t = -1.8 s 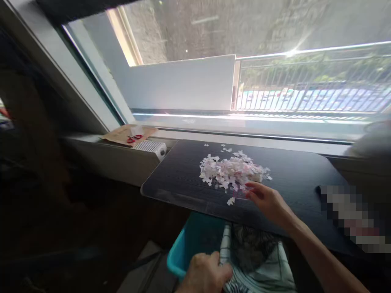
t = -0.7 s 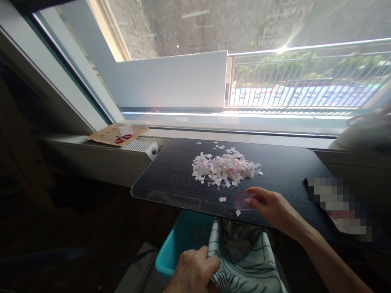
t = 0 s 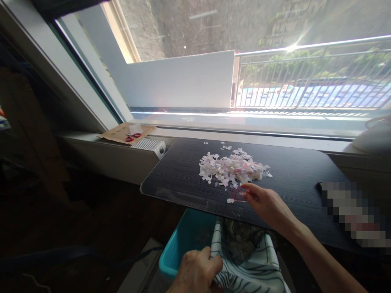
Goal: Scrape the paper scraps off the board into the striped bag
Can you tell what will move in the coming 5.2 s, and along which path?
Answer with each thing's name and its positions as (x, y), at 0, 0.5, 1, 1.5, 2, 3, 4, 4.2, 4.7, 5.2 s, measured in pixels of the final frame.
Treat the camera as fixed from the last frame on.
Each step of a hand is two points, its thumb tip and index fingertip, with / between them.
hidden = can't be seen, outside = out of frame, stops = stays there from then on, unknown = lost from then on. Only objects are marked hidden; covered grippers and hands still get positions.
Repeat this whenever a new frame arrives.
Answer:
translucent pink plastic scraper: (238, 194) (257, 203) (253, 206) (236, 204) (236, 206) (236, 184) (228, 200) (227, 196) (227, 208) (231, 201)
striped fabric bag: (248, 259) (247, 260) (247, 261) (244, 259) (248, 260) (273, 260) stops
teal plastic bin: (189, 239) (190, 238) (189, 238) (187, 238) (191, 236) (214, 241) stops
left hand: (214, 289)/(216, 272) (215, 284)/(217, 273) (215, 285)/(217, 274) (212, 284)/(215, 271) (216, 283)/(218, 268) (243, 283)/(236, 280) stops
right hand: (248, 193)/(241, 188) (267, 204)/(259, 197) (263, 205)/(254, 198) (246, 201)/(237, 197) (246, 205)/(236, 200) (244, 185)/(238, 181) (237, 199)/(230, 196) (238, 197)/(231, 195) (235, 205)/(228, 204) (241, 204)/(234, 200)

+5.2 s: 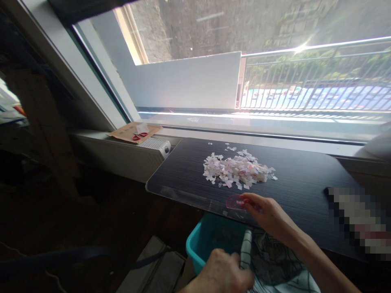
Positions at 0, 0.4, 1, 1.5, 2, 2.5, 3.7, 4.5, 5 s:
translucent pink plastic scraper: (235, 202) (233, 209) (236, 185) (238, 188) (242, 191) (247, 190) (237, 188) (233, 184) (249, 203)
striped fabric bag: (276, 265) (273, 262) (245, 250) (248, 252) (250, 256) (254, 258) (263, 259) (243, 255) (242, 256)
teal plastic bin: (215, 241) (214, 241) (190, 234) (192, 234) (194, 234) (197, 235) (204, 237) (188, 232) (188, 233)
left hand: (244, 286)/(240, 280) (243, 286)/(238, 278) (215, 268)/(211, 267) (218, 276)/(215, 268) (223, 283)/(218, 269) (223, 285)/(220, 270) (232, 282)/(229, 271) (211, 273)/(212, 263) (214, 273)/(214, 265)
right hand: (245, 206)/(238, 201) (243, 208)/(236, 203) (245, 185)/(240, 181) (246, 187)/(240, 183) (253, 191)/(246, 186) (257, 191)/(251, 186) (248, 188)/(243, 184) (242, 184)/(236, 181) (261, 205)/(252, 202)

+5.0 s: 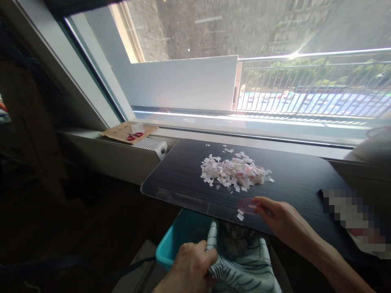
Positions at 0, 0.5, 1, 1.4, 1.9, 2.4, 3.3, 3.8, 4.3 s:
translucent pink plastic scraper: (247, 206) (251, 220) (250, 185) (254, 199) (251, 207) (247, 196) (241, 188) (232, 190) (233, 205)
striped fabric bag: (241, 260) (246, 262) (245, 260) (246, 260) (247, 262) (249, 260) (266, 259) (268, 260) (269, 262)
teal plastic bin: (185, 238) (190, 237) (189, 238) (190, 237) (191, 238) (192, 237) (207, 241) stops
left hand: (212, 278)/(212, 270) (215, 280)/(216, 271) (215, 285)/(215, 272) (214, 281)/(216, 268) (215, 283)/(218, 269) (219, 284)/(218, 269) (236, 282)/(231, 274) (239, 284)/(234, 275) (237, 283)/(235, 275)
right hand: (259, 207)/(250, 205) (262, 221)/(253, 217) (263, 187)/(257, 183) (266, 200)/(258, 195) (263, 209)/(254, 204) (258, 198)/(251, 193) (249, 191)/(243, 186) (242, 192)/(235, 188) (244, 205)/(238, 202)

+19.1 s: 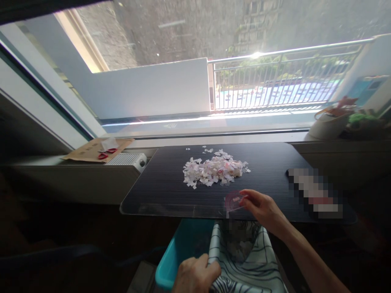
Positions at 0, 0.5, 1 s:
translucent pink plastic scraper: (233, 202) (237, 194) (231, 194)
striped fabric bag: (246, 258) (256, 256) (262, 252)
teal plastic bin: (186, 249) (199, 247) (203, 246)
left hand: (211, 277)/(214, 277) (224, 278)/(222, 277) (232, 277)/(227, 275)
right hand: (245, 201)/(240, 195) (248, 194)/(244, 188) (240, 195)/(237, 190)

